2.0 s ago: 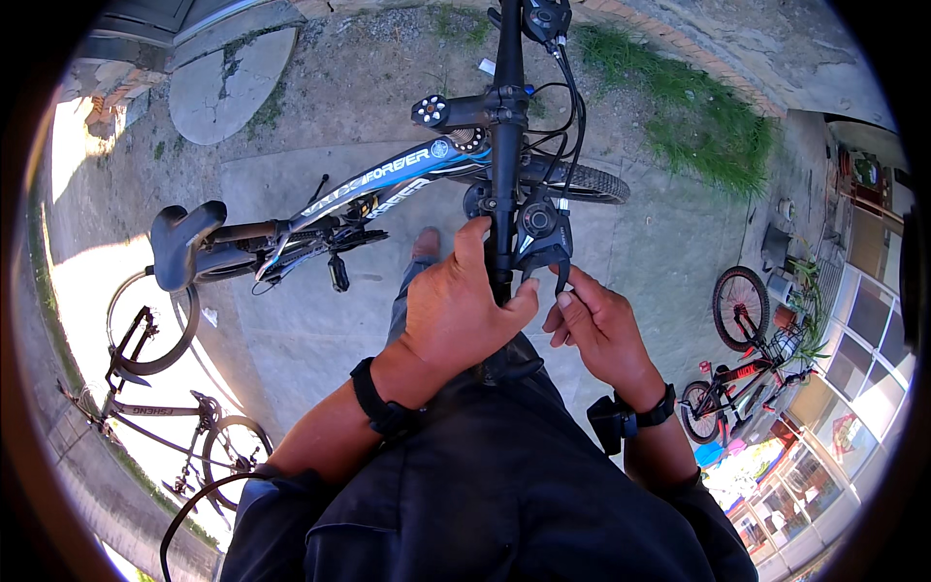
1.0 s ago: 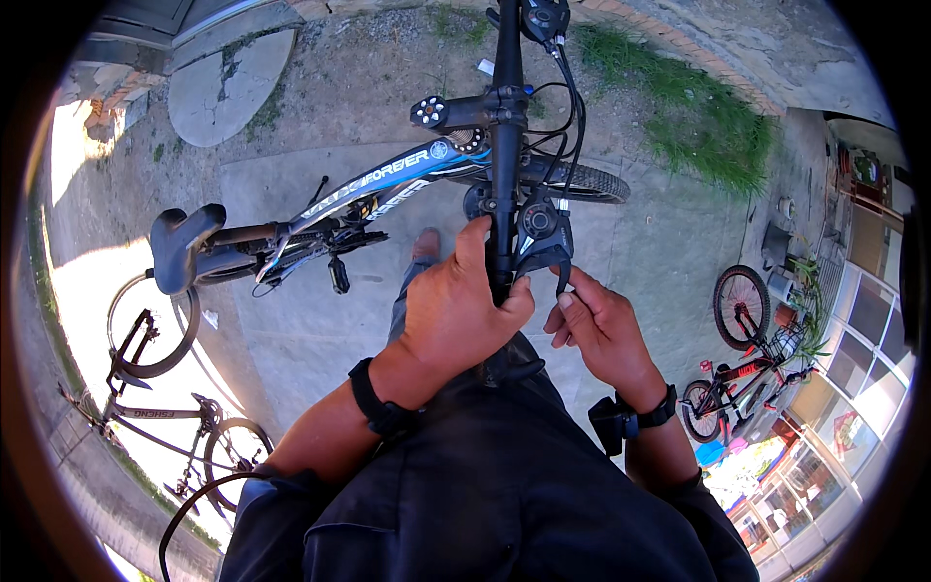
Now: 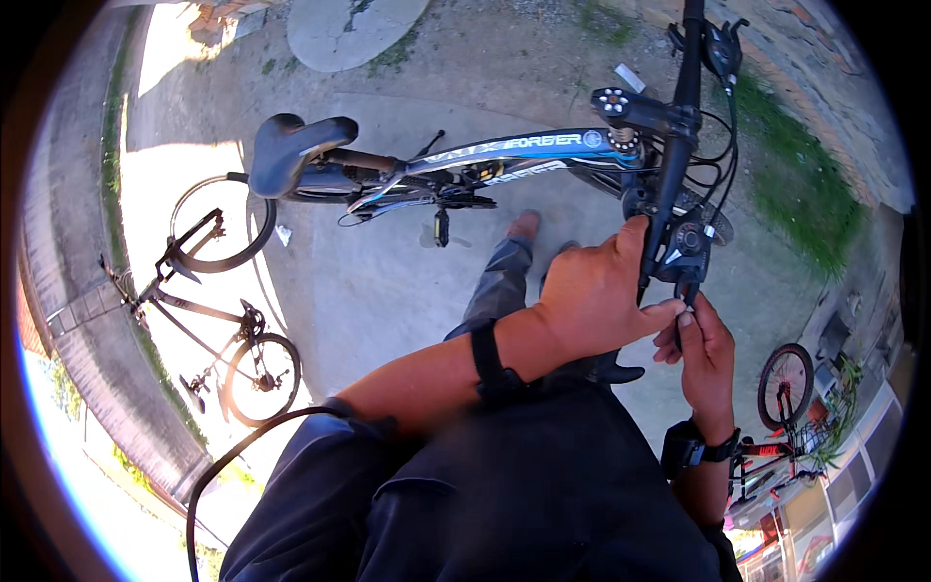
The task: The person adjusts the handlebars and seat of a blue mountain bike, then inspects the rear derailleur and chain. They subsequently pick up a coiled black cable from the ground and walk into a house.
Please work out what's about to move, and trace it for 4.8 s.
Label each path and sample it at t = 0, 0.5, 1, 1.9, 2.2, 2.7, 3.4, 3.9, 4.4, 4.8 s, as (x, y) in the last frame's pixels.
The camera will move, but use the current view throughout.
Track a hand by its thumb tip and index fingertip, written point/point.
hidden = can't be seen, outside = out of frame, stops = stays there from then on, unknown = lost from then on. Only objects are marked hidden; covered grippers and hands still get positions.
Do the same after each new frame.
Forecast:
blue and black mountain bike: (480, 160) (469, 165) (467, 169) (497, 165) (500, 165) (503, 165) (506, 160) (507, 162) (496, 164) (496, 163)
left hand: (662, 308)/(632, 219) (663, 297)/(637, 219) (665, 310)/(636, 221) (625, 323)/(608, 287) (626, 326)/(609, 289) (628, 324)/(613, 243) (629, 316)/(636, 286) (631, 317)/(634, 270) (627, 318)/(624, 244) (630, 320)/(637, 276)
right hand: (686, 315)/(678, 284) (695, 310)/(684, 280) (692, 309)/(682, 281) (682, 311)/(676, 282) (682, 316)/(673, 287) (675, 316)/(672, 288) (655, 322)/(648, 301) (660, 320)/(658, 293) stops

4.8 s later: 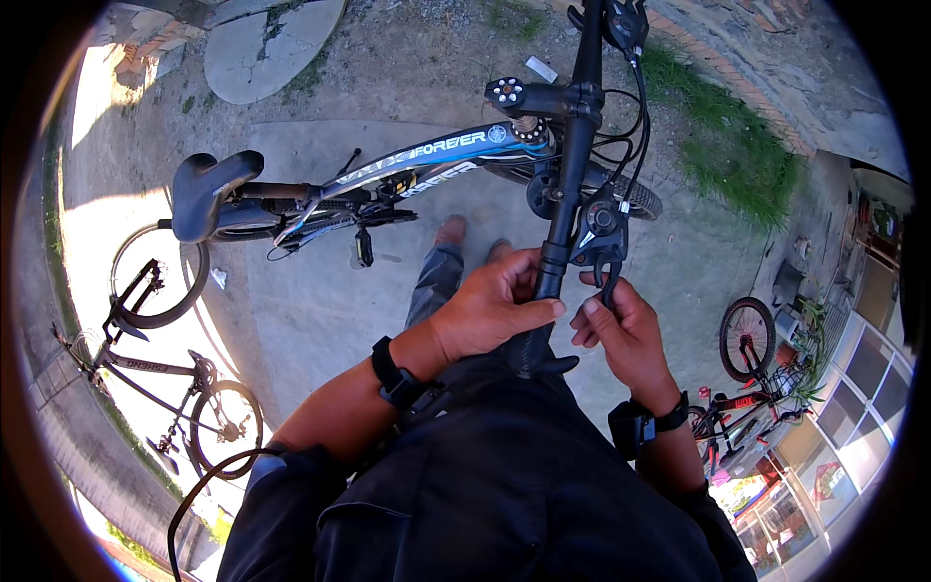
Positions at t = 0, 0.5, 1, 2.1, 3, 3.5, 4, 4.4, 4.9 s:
blue and black mountain bike: (399, 173) (398, 174) (398, 176) (372, 185) (394, 182) stops
left hand: (559, 309)/(561, 263) (561, 305)/(564, 278) (560, 306)/(535, 234) (562, 304)/(561, 273) (556, 291)/(539, 232) (556, 303)/(530, 241) (555, 306)/(538, 244) stops

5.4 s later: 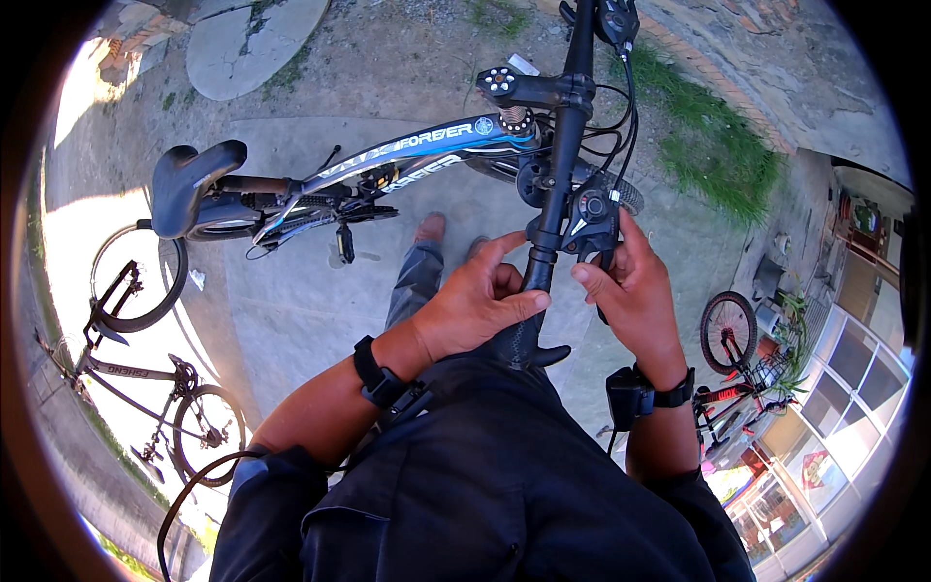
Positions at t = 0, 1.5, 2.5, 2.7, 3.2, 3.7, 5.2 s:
blue and black mountain bike: (383, 166) (375, 174) (373, 173) (373, 173) (372, 168) (365, 176) (365, 176)
left hand: (544, 300)/(525, 239) (555, 299)/(530, 234) (557, 299)/(528, 235) (557, 296)/(535, 238) (463, 309)/(451, 282) (391, 399)/(381, 386) (366, 447)/(361, 434)
right hand: (572, 270)/(603, 210) (585, 261)/(607, 205) (595, 259)/(604, 212) (604, 259)/(607, 212) (576, 226)/(592, 220) (623, 253)/(607, 253) (529, 354)/(535, 350)

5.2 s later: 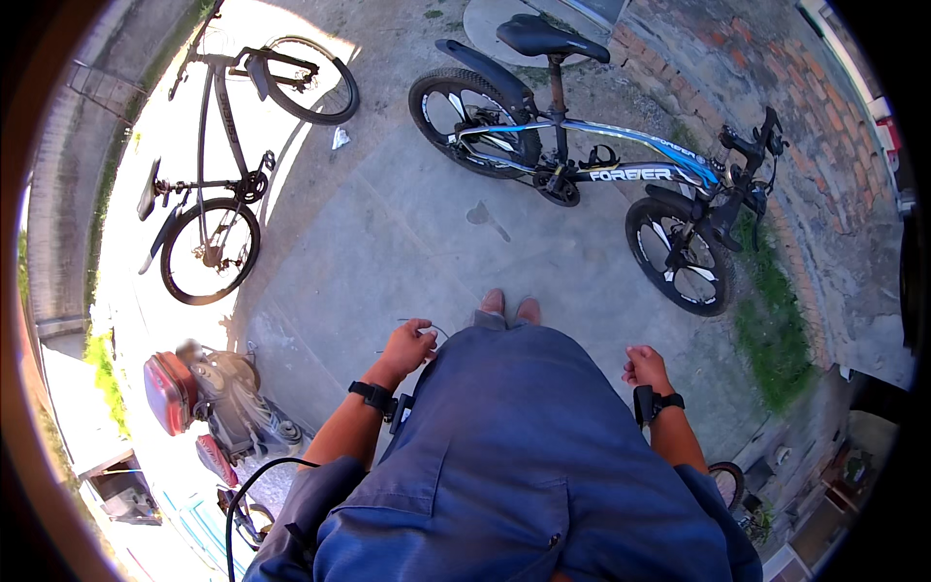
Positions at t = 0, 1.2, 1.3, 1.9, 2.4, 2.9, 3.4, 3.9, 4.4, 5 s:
blue and black mountain bike: (585, 157) (585, 157) (585, 157) (585, 157) (585, 157) (585, 157) (585, 157) (537, 165) (523, 170) (538, 180)
left hand: (433, 334)/(428, 325) (435, 338)/(432, 333) (434, 337)/(431, 333) (399, 340)/(397, 341) (330, 313)/(336, 313) (313, 225)/(311, 227) (331, 160)/(327, 162) (397, 147)/(408, 142) (433, 157)/(442, 153) (436, 160)/(437, 159)
right hand: (627, 347)/(627, 352) (628, 343)/(627, 347) (626, 343)/(625, 348) (551, 360)/(553, 361) (443, 320)/(449, 326) (403, 279)/(402, 272) (399, 174)/(421, 164) (462, 69)/(485, 41) (466, 72)/(488, 65) (475, 90)/(484, 72)

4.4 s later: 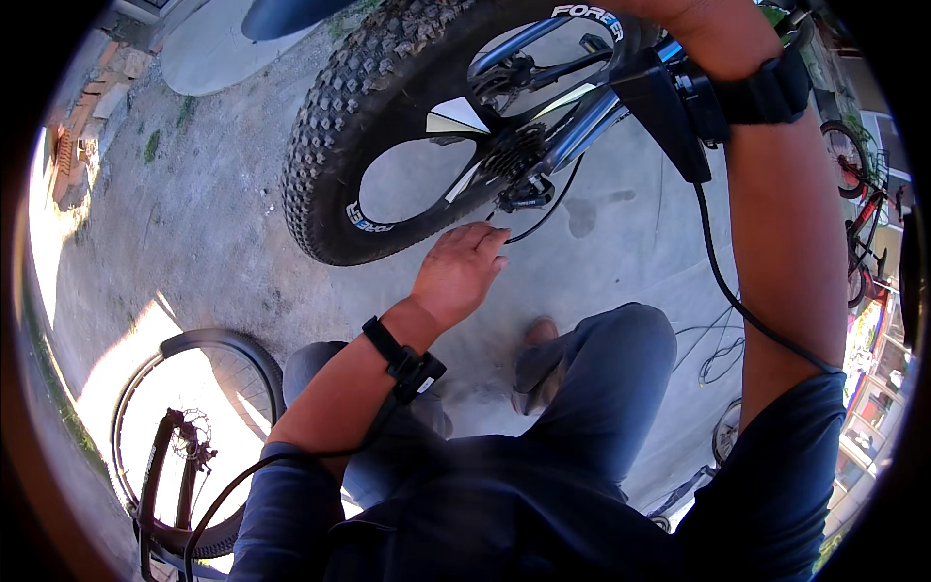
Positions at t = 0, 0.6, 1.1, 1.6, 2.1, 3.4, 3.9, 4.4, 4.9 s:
blue and black mountain bike: (582, 105) (590, 97) (557, 88) (569, 90) (566, 89) (564, 86) (567, 87) (568, 84) (572, 81)
left hand: (499, 260)/(504, 236) (507, 257)/(500, 252) (462, 216)/(462, 218) (491, 217)/(492, 220) stops
right hand: outside (525, 19)/outside (491, 26)/outside (514, 18)/outside (512, 10)/outside (506, 18)/outside stops

